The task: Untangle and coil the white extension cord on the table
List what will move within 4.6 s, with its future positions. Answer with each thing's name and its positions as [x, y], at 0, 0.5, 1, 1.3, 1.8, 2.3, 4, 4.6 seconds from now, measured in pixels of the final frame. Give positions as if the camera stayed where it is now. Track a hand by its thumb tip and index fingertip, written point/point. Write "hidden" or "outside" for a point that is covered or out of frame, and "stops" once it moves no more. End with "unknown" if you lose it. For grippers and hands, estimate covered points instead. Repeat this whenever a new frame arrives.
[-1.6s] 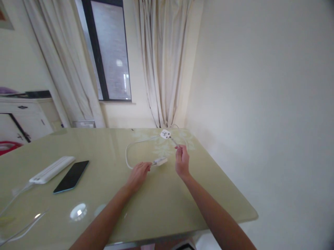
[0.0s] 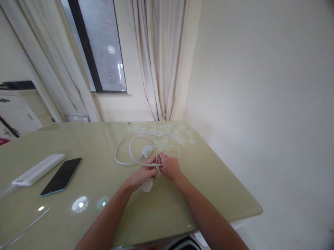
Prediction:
white extension cord: [145, 151] [142, 153] [143, 149] [139, 150] [137, 149] [140, 153] stops
left hand: [161, 169]/[164, 160] [151, 161]/[153, 161] [159, 160]/[161, 152] [135, 147]/[139, 154] [141, 147]/[143, 157] [123, 144]/[125, 148] [135, 154]/[142, 154] [163, 169]/[163, 155]
right hand: [158, 159]/[158, 158] [157, 165]/[151, 157] [156, 156]/[155, 156] [145, 168]/[147, 164] [147, 167]/[151, 165] [145, 171]/[149, 169] [157, 151]/[154, 157] [161, 152]/[157, 158]

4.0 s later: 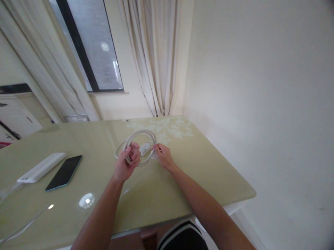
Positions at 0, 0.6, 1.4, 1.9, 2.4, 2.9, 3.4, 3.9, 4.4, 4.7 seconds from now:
white extension cord: [140, 147] [139, 147] [139, 152] [135, 155] [137, 155] [139, 155] [139, 156] [138, 155] [140, 152] [142, 149]
left hand: [131, 148]/[138, 148] [160, 161]/[160, 148] [146, 151]/[154, 149] [122, 142]/[130, 157] [133, 142]/[142, 145] [152, 151]/[154, 146] [151, 151]/[155, 149] [149, 149]/[148, 151] [157, 153]/[158, 153] [153, 150]/[155, 153]
right hand: [154, 145]/[152, 151] [158, 146]/[155, 152] [155, 146]/[153, 158] [145, 163]/[142, 157] [144, 157]/[145, 161] [149, 152]/[151, 160] [147, 154]/[148, 157] [145, 159]/[151, 158] [150, 154]/[150, 151] [152, 153]/[151, 150]

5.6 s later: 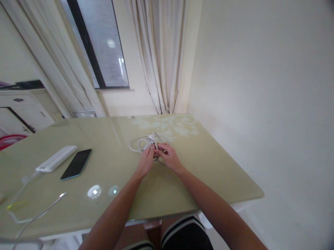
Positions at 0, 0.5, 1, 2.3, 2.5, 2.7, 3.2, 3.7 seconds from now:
white extension cord: [149, 144] [152, 147] [151, 146] [140, 153] [138, 164] [141, 165] [145, 169] [154, 168]
left hand: [157, 145]/[159, 147] [154, 143]/[156, 151] [156, 146]/[158, 148] [121, 136]/[122, 142] [121, 158]/[124, 168] [132, 158]/[136, 168] [127, 172]/[133, 185] [160, 164]/[156, 169]
right hand: [155, 151]/[153, 148] [159, 146]/[160, 147] [157, 151]/[159, 145] [170, 144]/[164, 140] [167, 141]/[167, 140] [165, 145]/[163, 142] [175, 136]/[176, 140] [173, 138]/[171, 140]

